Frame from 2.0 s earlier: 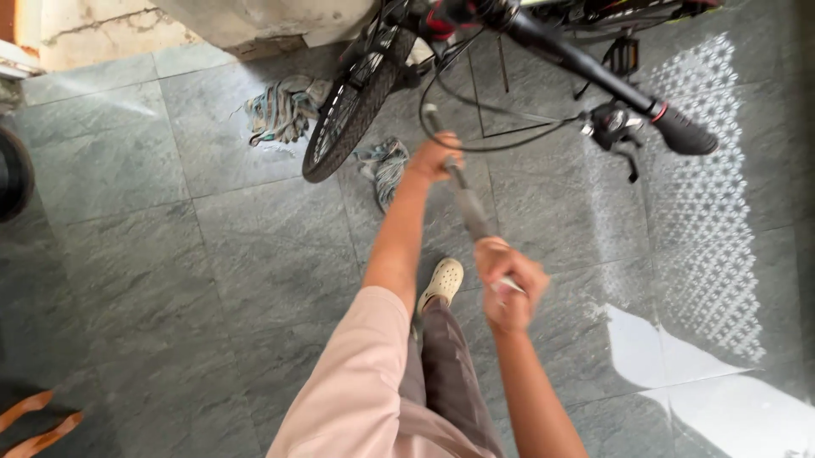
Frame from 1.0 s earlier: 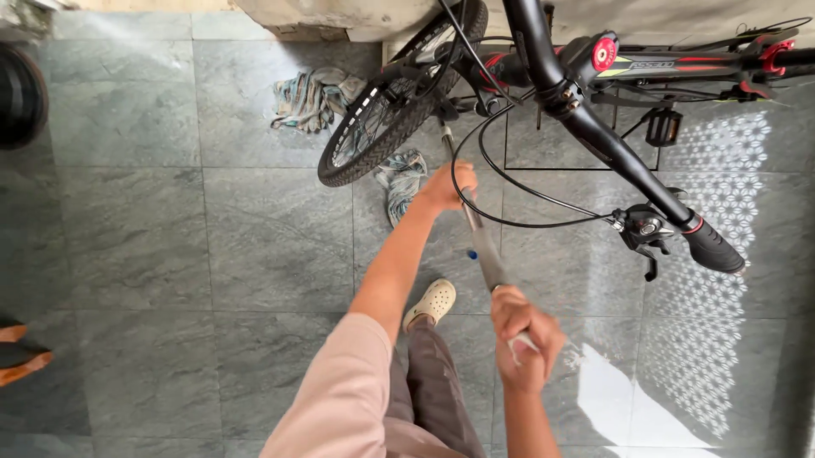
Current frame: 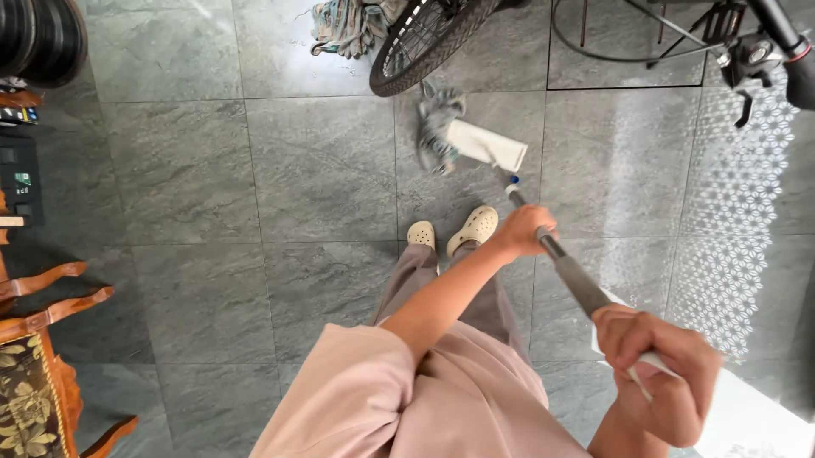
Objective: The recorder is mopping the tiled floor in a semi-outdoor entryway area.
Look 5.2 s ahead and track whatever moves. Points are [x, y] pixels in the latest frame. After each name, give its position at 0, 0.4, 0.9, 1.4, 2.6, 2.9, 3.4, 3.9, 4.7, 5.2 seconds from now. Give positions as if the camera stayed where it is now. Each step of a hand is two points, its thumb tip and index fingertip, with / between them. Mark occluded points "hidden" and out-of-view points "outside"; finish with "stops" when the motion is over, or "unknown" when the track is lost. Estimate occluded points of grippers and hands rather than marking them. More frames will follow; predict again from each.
flat mop with white head and metal handle: [550, 244] [506, 267] [520, 300] [422, 289] [494, 166] [496, 131] [522, 164] [547, 158] [575, 154] [493, 259]
small striped grey-blue rag: [437, 130] [386, 169] [378, 171] [385, 174] [557, 16] [537, 3] [528, 21] [564, 17] outside outside
left hand: [558, 235]/[543, 236] [522, 246]/[505, 246] [527, 280]/[507, 284] [439, 245]/[429, 255] [506, 153]/[493, 153] [504, 120]/[494, 118] [521, 157]/[507, 156] [545, 146]/[533, 149] [576, 133]/[563, 132] [495, 228]/[483, 234]
right hand: [649, 388]/[631, 366] [572, 439]/[567, 409] outside [488, 442]/[485, 419] [496, 278]/[503, 272] [499, 229]/[505, 222] [563, 284]/[556, 282] [591, 274]/[595, 272] [613, 238]/[599, 243] [596, 401]/[594, 390]

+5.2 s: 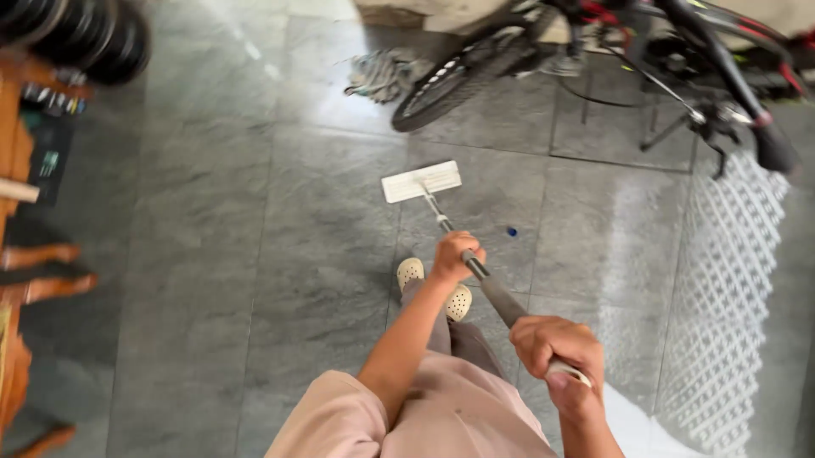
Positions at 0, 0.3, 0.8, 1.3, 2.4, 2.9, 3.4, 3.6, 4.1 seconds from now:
flat mop with white head and metal handle: [475, 265] [374, 228] [273, 72] outside outside outside outside outside outside
left hand: [482, 252]/[470, 256] [386, 220]/[377, 225] [322, 97]/[309, 105] [292, 3]/[278, 7] outside outside outside outside outside
right hand: [552, 375]/[552, 373] [427, 283]/[434, 282] [241, 43]/[260, 59] outside outside outside outside outside outside

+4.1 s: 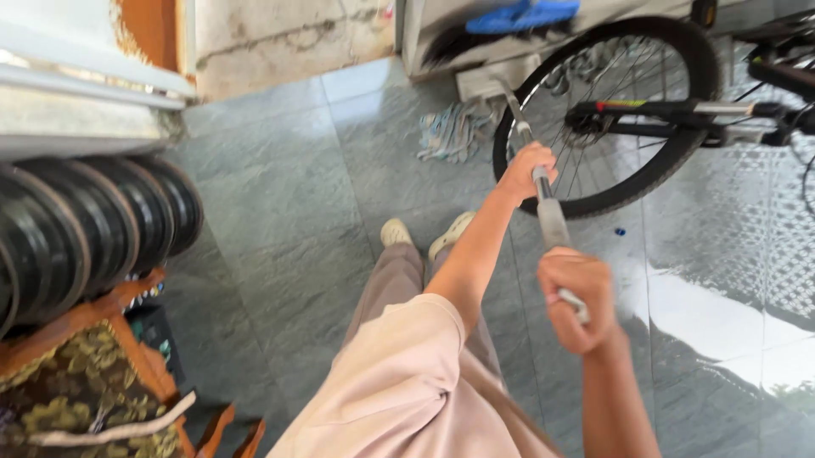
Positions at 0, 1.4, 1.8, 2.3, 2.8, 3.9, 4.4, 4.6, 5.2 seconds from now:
flat mop with white head and metal handle: [542, 188] [409, 230] [484, 326] [593, 422] [571, 349] [525, 333] [479, 316] [521, 404] [529, 423]
large striped grey-blue rag: [456, 131] [456, 131] [456, 131] [456, 131] [541, 221] [461, 89] stops
left hand: [552, 172]/[537, 171] [422, 194]/[413, 197] [473, 274]/[462, 280] [566, 349]/[552, 358] [550, 290]/[539, 298] [508, 278]/[499, 285] [466, 271]/[457, 272] [503, 357]/[490, 353] [510, 360]/[503, 363]
right hand: [556, 303]/[566, 299] [446, 362]/[456, 359] outside outside outside outside [552, 444]/[552, 438] outside outside

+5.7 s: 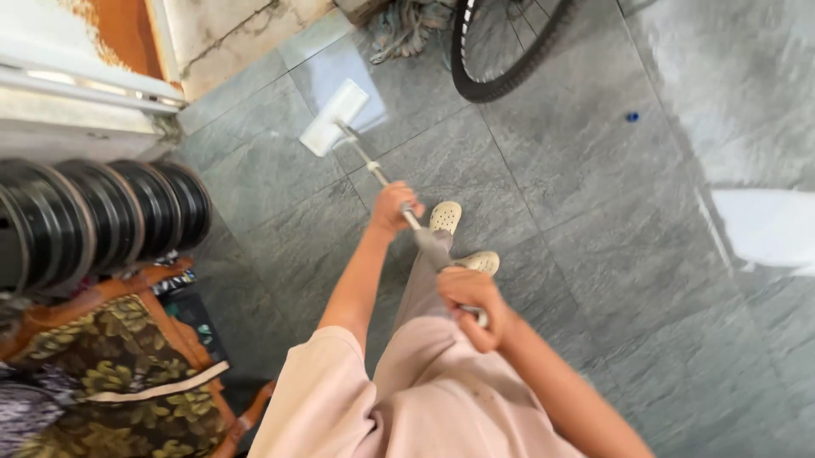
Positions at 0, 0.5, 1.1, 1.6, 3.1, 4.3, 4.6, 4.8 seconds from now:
flat mop with white head and metal handle: [413, 221] [593, 249] [718, 127] outside outside [686, 332] [734, 191] outside
left hand: [419, 206]/[408, 210] [573, 229]/[564, 230] [659, 140]/[650, 133] [751, 87]/[776, 68] [766, 133]/[808, 90] [675, 310]/[657, 308] [712, 193]/[698, 186] [716, 125]/[751, 88]
right hand: [466, 316]/[471, 306] [675, 411]/[686, 402] outside outside outside [709, 447]/[700, 451] [723, 261]/[711, 270] [814, 121]/[808, 127]

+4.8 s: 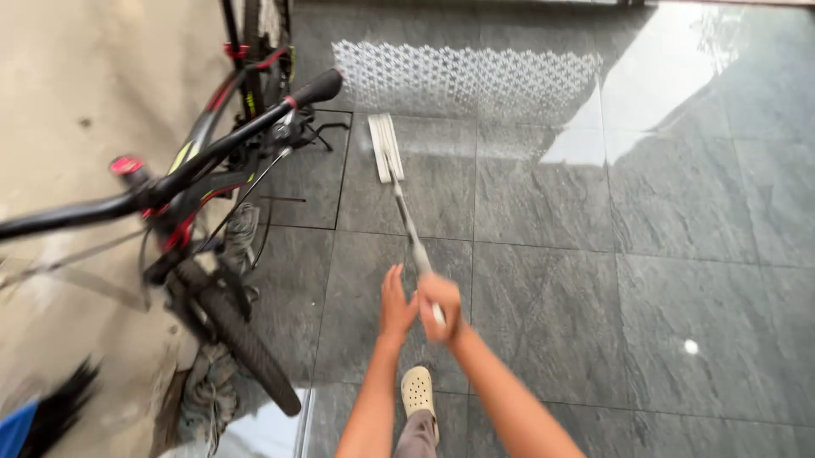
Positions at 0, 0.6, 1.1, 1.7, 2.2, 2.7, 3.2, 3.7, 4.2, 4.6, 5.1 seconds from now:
flat mop with white head and metal handle: [411, 232] [484, 171] outside outside outside outside outside outside outside outside outside
left hand: [417, 292]/[401, 261] [436, 300]/[431, 277] [653, 456]/[631, 453] outside outside outside outside outside outside outside outside
right hand: [423, 301]/[427, 303] [513, 229]/[512, 236] outside outside outside outside outside outside outside outside outside

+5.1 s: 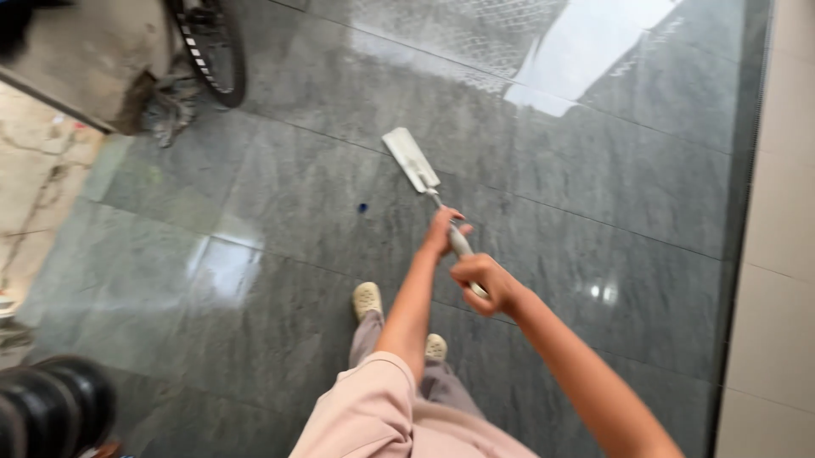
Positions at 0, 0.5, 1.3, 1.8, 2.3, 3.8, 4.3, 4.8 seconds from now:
flat mop with white head and metal handle: [455, 232] [546, 306] [132, 276] [210, 293] [382, 342] [633, 390] [700, 235] [498, 250]
left hand: [471, 226]/[462, 216] [548, 301]/[539, 302] [189, 276]/[154, 260] [287, 269]/[274, 249] [426, 195]/[403, 211] outside [718, 160]/[655, 170] [525, 220]/[501, 224]
right hand: [472, 293]/[477, 284] [657, 375]/[653, 375] [151, 293]/[143, 298] [268, 275]/[269, 285] [397, 227]/[414, 252] unknown

